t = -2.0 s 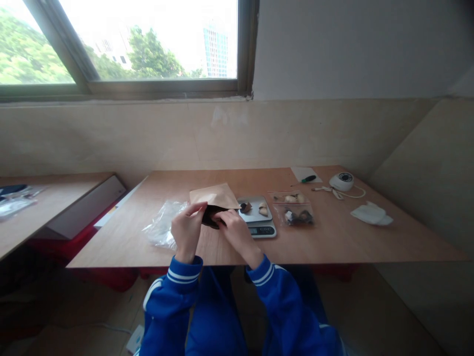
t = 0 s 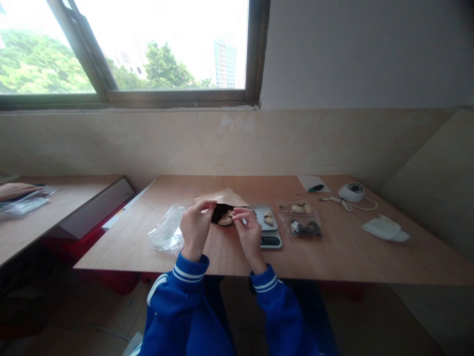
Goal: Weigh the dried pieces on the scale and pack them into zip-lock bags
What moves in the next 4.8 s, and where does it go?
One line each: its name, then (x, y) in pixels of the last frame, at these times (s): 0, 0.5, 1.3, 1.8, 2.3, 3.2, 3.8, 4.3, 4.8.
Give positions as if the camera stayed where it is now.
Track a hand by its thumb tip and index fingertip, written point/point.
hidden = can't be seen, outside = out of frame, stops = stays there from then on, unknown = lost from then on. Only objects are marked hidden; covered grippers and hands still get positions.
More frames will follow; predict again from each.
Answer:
tan and dark dried slice: (226, 219) (227, 216) (277, 211) (258, 206) stops
dark flat dried piece: hidden hidden hidden hidden hidden hidden hidden (239, 224) (258, 224)
left hand: (213, 205)/(215, 204) (215, 205)/(218, 203) (211, 202)/(213, 200) (211, 200)/(213, 199) (215, 202)/(217, 200) (214, 215)/(215, 213) stops
right hand: (236, 216)/(234, 220) (237, 214)/(238, 220) (280, 208)/(285, 211) (265, 206)/(260, 205) (234, 218)/(220, 220) (228, 223)/(220, 221) (220, 236)/(218, 232) (242, 230)/(234, 224) (266, 229)/(256, 223)

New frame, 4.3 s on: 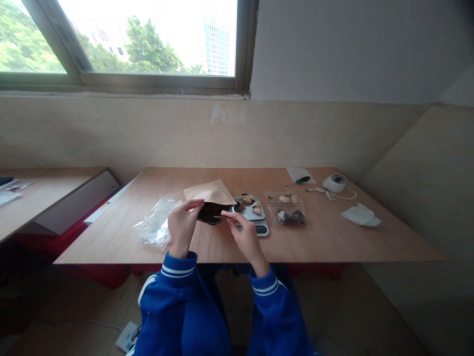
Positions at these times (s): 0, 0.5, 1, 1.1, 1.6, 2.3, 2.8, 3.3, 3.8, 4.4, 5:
dark flat dried piece: (226, 215) (246, 214) stops
tan dried slice: hidden hidden hidden hidden hidden (222, 228) (248, 199) (247, 202) stops
right hand: (230, 220)/(222, 214) (254, 219)/(244, 214) (232, 236)/(216, 231) (219, 234)/(203, 226) (207, 212)/(204, 205) (231, 230)/(220, 222) (258, 201)/(251, 199) (253, 205)/(251, 204) (259, 211)/(255, 206) (274, 228)/(268, 226) (234, 229)/(222, 219)

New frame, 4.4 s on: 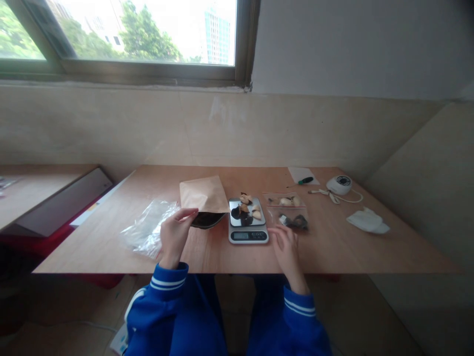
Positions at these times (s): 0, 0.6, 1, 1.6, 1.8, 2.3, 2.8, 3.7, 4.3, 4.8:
left hand: (195, 213)/(197, 212) (195, 206)/(197, 205) (197, 215)/(200, 211) (195, 218)/(199, 216) (194, 219)/(198, 218) (195, 217)/(198, 216) (192, 211)/(194, 209) (189, 227)/(193, 226) (181, 230)/(186, 225) (163, 243)/(165, 235)
right hand: (274, 235)/(268, 232) (230, 238)/(218, 227) (207, 219)/(202, 214) unknown

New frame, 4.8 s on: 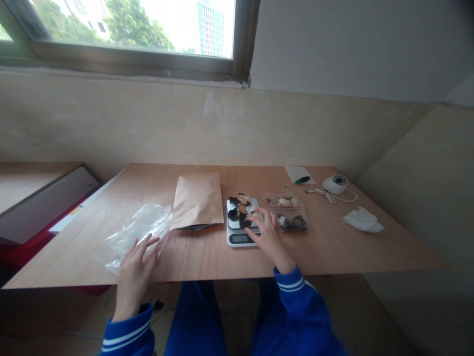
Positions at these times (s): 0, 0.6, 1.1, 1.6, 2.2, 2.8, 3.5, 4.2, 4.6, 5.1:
clear zip-lock bag with red seal: (137, 235) (126, 247) (129, 244) (137, 240) (139, 244) (141, 244) (159, 228) (152, 233) (139, 234) (186, 231)
curled brown dried piece: hidden hidden (248, 222) (295, 242) (290, 244) (287, 240) (283, 236) (240, 218) (246, 221) (246, 221)
left hand: (157, 249)/(159, 240) (148, 249)/(147, 245) (130, 258)/(124, 250) (149, 255)/(145, 245) (146, 258)/(144, 245) (145, 263)/(152, 247) (164, 249)/(158, 235) (144, 266)/(141, 244) (132, 276)/(126, 252) (189, 260)/(187, 238)
right hand: (249, 227)/(247, 220) (247, 226)/(247, 222) (248, 224)/(247, 224) (304, 243)/(302, 242) (299, 242)/(296, 242) (276, 243)/(273, 236) (279, 239)/(283, 235) (231, 228)/(227, 222) (198, 238)/(200, 220) (203, 245)/(203, 238)

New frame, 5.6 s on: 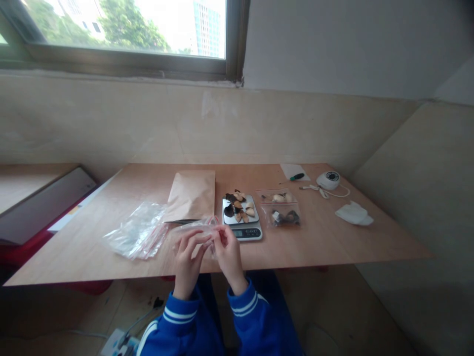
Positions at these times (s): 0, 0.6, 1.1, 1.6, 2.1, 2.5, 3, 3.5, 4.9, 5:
clear zip-lock bag with red seal: (194, 235) (207, 211) (217, 217) (217, 216) (213, 219) (206, 220) (221, 218) (209, 220) (212, 226) (211, 226)
left hand: (205, 241)/(207, 238) (208, 222)/(204, 223) (221, 223)/(215, 223) (220, 220)/(214, 220) (217, 220)/(211, 220) (212, 220)/(205, 219) (222, 222)/(217, 221) (210, 223)/(203, 225) (206, 227)/(198, 228) (207, 228)/(199, 228)
right hand: (216, 230)/(214, 231) (241, 219)/(244, 202) (245, 220)/(247, 204) (249, 216)/(241, 207) (243, 219)/(242, 208) (243, 219)/(246, 213) (239, 195)/(243, 192) (232, 203)/(230, 200) (231, 201)/(227, 195) (232, 200)/(229, 195)

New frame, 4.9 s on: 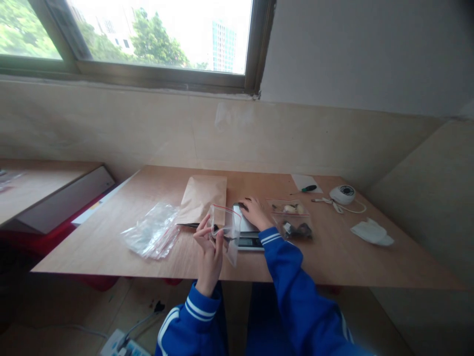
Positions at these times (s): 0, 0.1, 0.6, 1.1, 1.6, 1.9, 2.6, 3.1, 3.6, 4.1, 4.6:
clear zip-lock bag with red seal: (224, 231) (224, 231) (228, 232) (228, 236) (229, 232) (248, 233) (256, 244) (246, 259) (245, 262) (241, 266) (242, 269)
tan and dark dried slice: hidden hidden (240, 207) (226, 224) (224, 230) hidden hidden hidden hidden hidden hidden
left hand: (219, 232)/(211, 232) (220, 232)/(212, 233) (223, 229)/(216, 230) (220, 234)/(213, 237) (219, 239)/(212, 242) (237, 246)/(243, 234) (244, 240)/(245, 231) (220, 243)/(221, 243) (215, 239)/(218, 245) (204, 249)/(207, 254) (203, 255)/(205, 257)
right hand: (241, 208)/(238, 201) (243, 207)/(240, 202) (229, 214)/(226, 205) (231, 226)/(222, 214) (258, 237)/(249, 229) (258, 240)/(253, 225) (277, 241)/(260, 230) (272, 243)/(266, 238) (277, 246)/(264, 243) (275, 249)/(267, 244) (279, 248)/(271, 248)

